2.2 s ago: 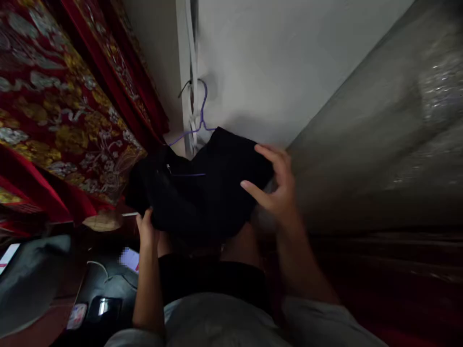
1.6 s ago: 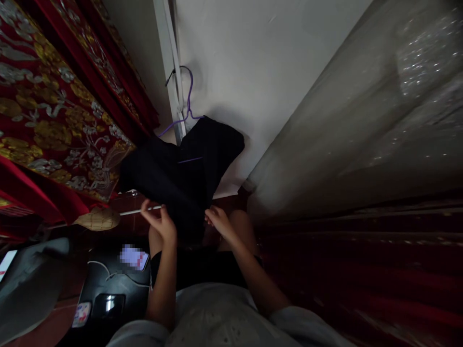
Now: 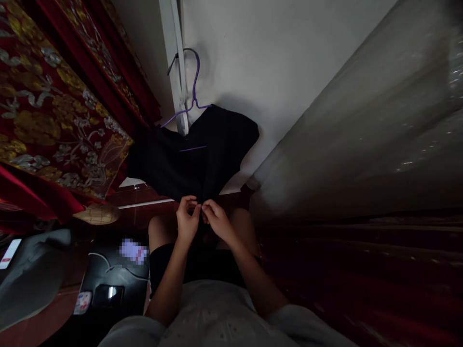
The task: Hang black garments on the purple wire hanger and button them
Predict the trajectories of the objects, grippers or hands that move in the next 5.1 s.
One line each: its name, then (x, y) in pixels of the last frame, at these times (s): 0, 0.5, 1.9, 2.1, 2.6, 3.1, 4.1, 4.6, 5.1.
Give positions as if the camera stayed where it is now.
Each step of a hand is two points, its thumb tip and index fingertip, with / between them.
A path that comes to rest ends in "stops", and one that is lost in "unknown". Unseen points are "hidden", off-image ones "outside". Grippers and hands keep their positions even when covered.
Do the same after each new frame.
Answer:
black garment: (194, 162) (190, 157) (197, 167) (201, 180) (205, 213) (194, 189) (217, 177) (210, 178) (218, 182)
purple wire hanger: (194, 116) (194, 116) (194, 116) (194, 116) (194, 116) (194, 116) (194, 116) (194, 116) (165, 111)
left hand: (200, 205)/(196, 198) (195, 199)/(190, 186) (158, 184)/(161, 189) (183, 187)/(184, 189) (199, 209)/(199, 208) (149, 196)/(148, 201) (158, 135)/(160, 137) (146, 147)/(149, 145) (156, 120)/(176, 110)
right hand: (203, 205)/(203, 209) (191, 169)/(191, 175) (199, 193)/(196, 196) (191, 199)/(194, 185) (203, 180)/(189, 174) (214, 151)/(222, 159) unknown

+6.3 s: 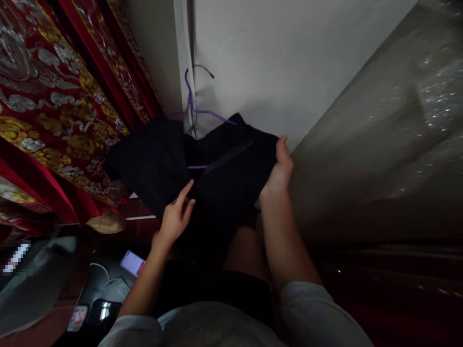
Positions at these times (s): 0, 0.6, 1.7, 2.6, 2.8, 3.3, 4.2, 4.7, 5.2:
black garment: (199, 181) (207, 190) (214, 188) (205, 204) (213, 195) (209, 194) (196, 206) (198, 225) (194, 230)
purple wire hanger: (194, 123) (194, 146) stops
left hand: (191, 202)/(190, 183) (194, 217)/(196, 216) (196, 134)/(177, 138) (197, 166)/(179, 168) (205, 175)/(191, 177) (203, 178)/(197, 167) (160, 165)/(160, 167) (196, 211)/(197, 213) (183, 203)/(184, 204)

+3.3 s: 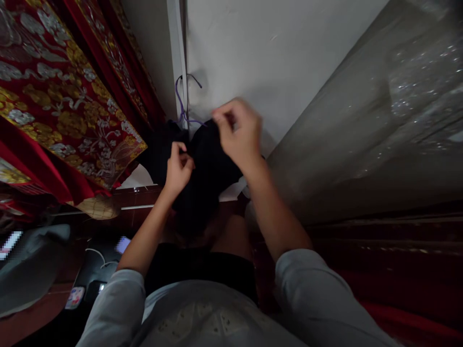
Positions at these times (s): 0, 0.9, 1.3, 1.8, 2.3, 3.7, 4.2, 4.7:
black garment: (199, 175) (187, 191) (188, 206) (184, 209) (195, 205) (191, 188) (210, 173) (198, 175)
left hand: (193, 162)/(188, 151) (152, 151)/(153, 153) (187, 193)/(187, 195) (175, 184)/(175, 186) (188, 184)/(194, 176) (165, 156)/(172, 142) (152, 147)/(157, 138) (133, 140)/(140, 146)
right hand: (217, 114)/(217, 122) (226, 185)/(228, 186) (190, 179)/(177, 189) (190, 180)/(184, 193) (209, 168)/(192, 186) (224, 165)/(219, 158) (243, 136)/(247, 145) unknown

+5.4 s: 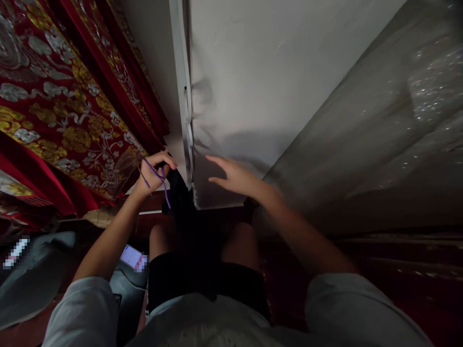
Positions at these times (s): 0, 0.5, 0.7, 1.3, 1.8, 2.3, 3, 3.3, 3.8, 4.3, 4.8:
black garment: (187, 217) (197, 213) (210, 199) (206, 186) (209, 177) (206, 171) (213, 177) (209, 179) (210, 178) (208, 177) (207, 189)
purple wire hanger: (165, 188) (182, 190) (213, 149) (193, 141) (203, 132) stops
left hand: (173, 164)/(173, 171) (183, 178)/(186, 165) (144, 177)/(158, 176) (201, 206)/(205, 198) (218, 215)/(222, 216) (209, 204)/(197, 191) (201, 142)/(179, 139) (195, 146)/(177, 143) (198, 163)/(209, 157) (181, 136)/(178, 138) (208, 156)/(191, 143)
right hand: (206, 181)/(201, 163) (240, 162)/(237, 165) unknown

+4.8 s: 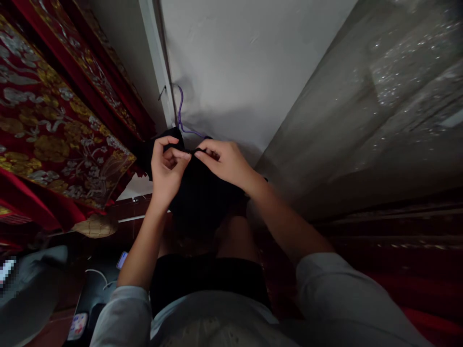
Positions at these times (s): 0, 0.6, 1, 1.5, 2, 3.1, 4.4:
black garment: (197, 188) (196, 185) (200, 188) (199, 193) (210, 182) (177, 229) (183, 212)
left hand: (194, 154)/(176, 143) (193, 151)/(191, 151) (197, 155)/(196, 163) (193, 160)/(187, 169) (189, 154)/(168, 139) (164, 210)/(163, 210) (159, 222)/(155, 226)
right hand: (196, 153)/(197, 153) (197, 148)/(206, 152) (198, 155)/(205, 163) (192, 156)/(199, 165) (291, 146)/(288, 158) (182, 214)/(178, 212) (199, 170)/(199, 172)

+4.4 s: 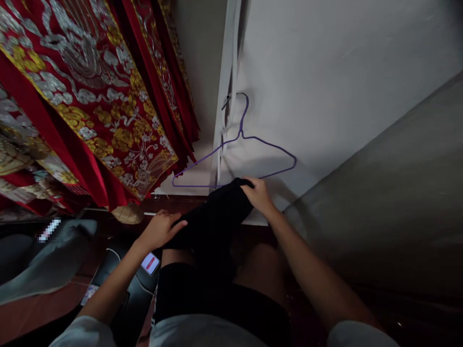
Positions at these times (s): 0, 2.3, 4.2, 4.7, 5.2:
black garment: (213, 222) (277, 189) (238, 194) (225, 189) (231, 186)
purple wire hanger: (239, 151) (288, 110) (229, 150) (227, 145) (227, 145)
left hand: (188, 224)/(183, 227) (238, 148)/(238, 132) (220, 221)/(221, 221) (226, 225)/(221, 233) (228, 225)/(216, 210)
right hand: (240, 183)/(238, 185) (374, 160)/(359, 181) (338, 154)/(318, 169) (249, 224)/(252, 221) (236, 225)/(232, 225)

